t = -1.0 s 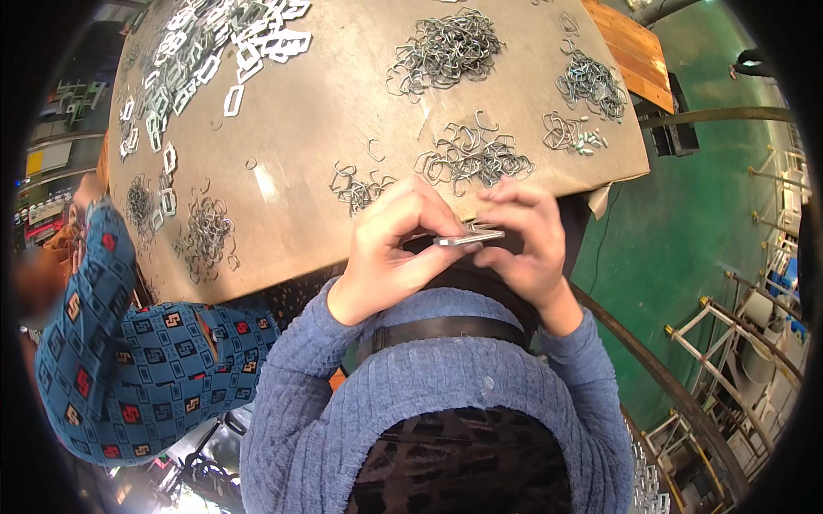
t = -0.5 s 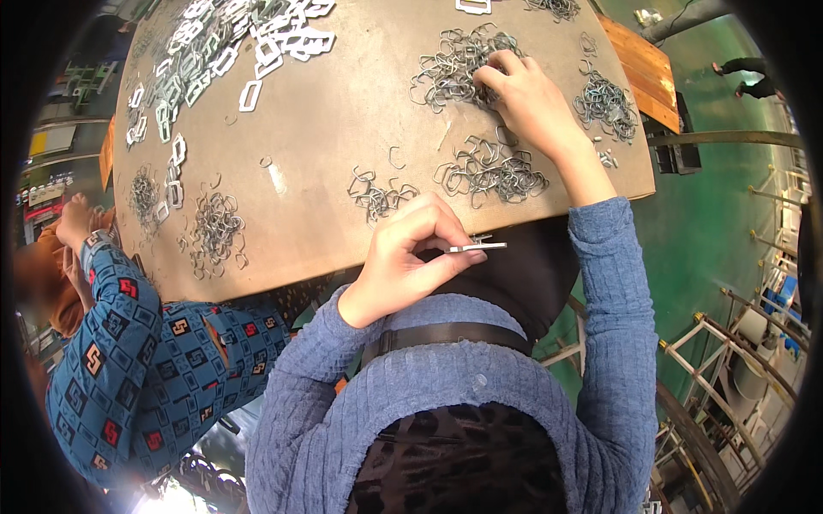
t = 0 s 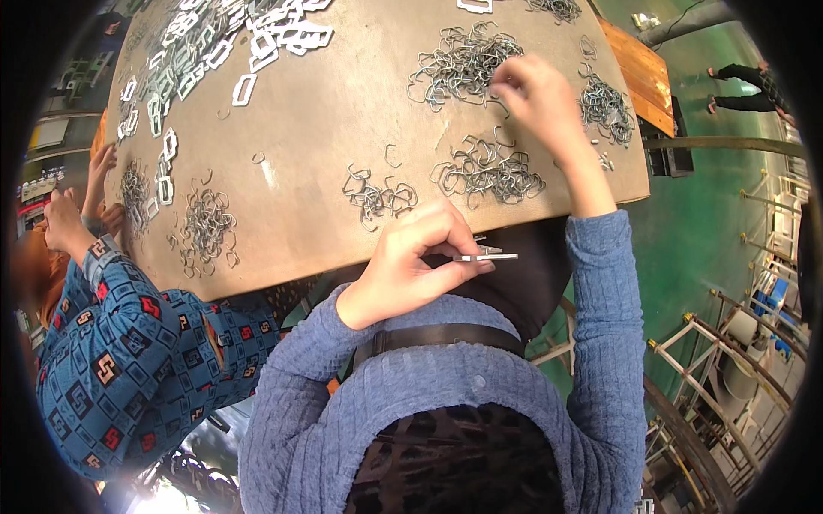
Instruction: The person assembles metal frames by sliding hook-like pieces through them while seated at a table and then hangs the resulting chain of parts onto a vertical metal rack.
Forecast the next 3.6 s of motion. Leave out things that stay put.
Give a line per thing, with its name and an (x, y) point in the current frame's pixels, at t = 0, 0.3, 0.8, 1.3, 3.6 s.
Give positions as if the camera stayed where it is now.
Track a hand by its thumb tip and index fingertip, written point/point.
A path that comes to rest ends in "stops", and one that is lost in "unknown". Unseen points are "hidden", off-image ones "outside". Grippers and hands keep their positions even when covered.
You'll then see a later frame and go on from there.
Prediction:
chain of metal frames and hooks: (486, 256) (492, 257) (491, 239) (512, 243) outside
curved metal wire hook: hidden hidden (537, 124) (555, 232) hidden
left hand: (478, 265)/(468, 259) (482, 266)/(477, 259) (483, 251)/(471, 243) (509, 252)/(495, 241) (448, 147)/(455, 140)
right hand: (500, 83)/(503, 76) (480, 106)/(486, 102) (550, 134)/(543, 115) (535, 257)/(541, 247) unknown

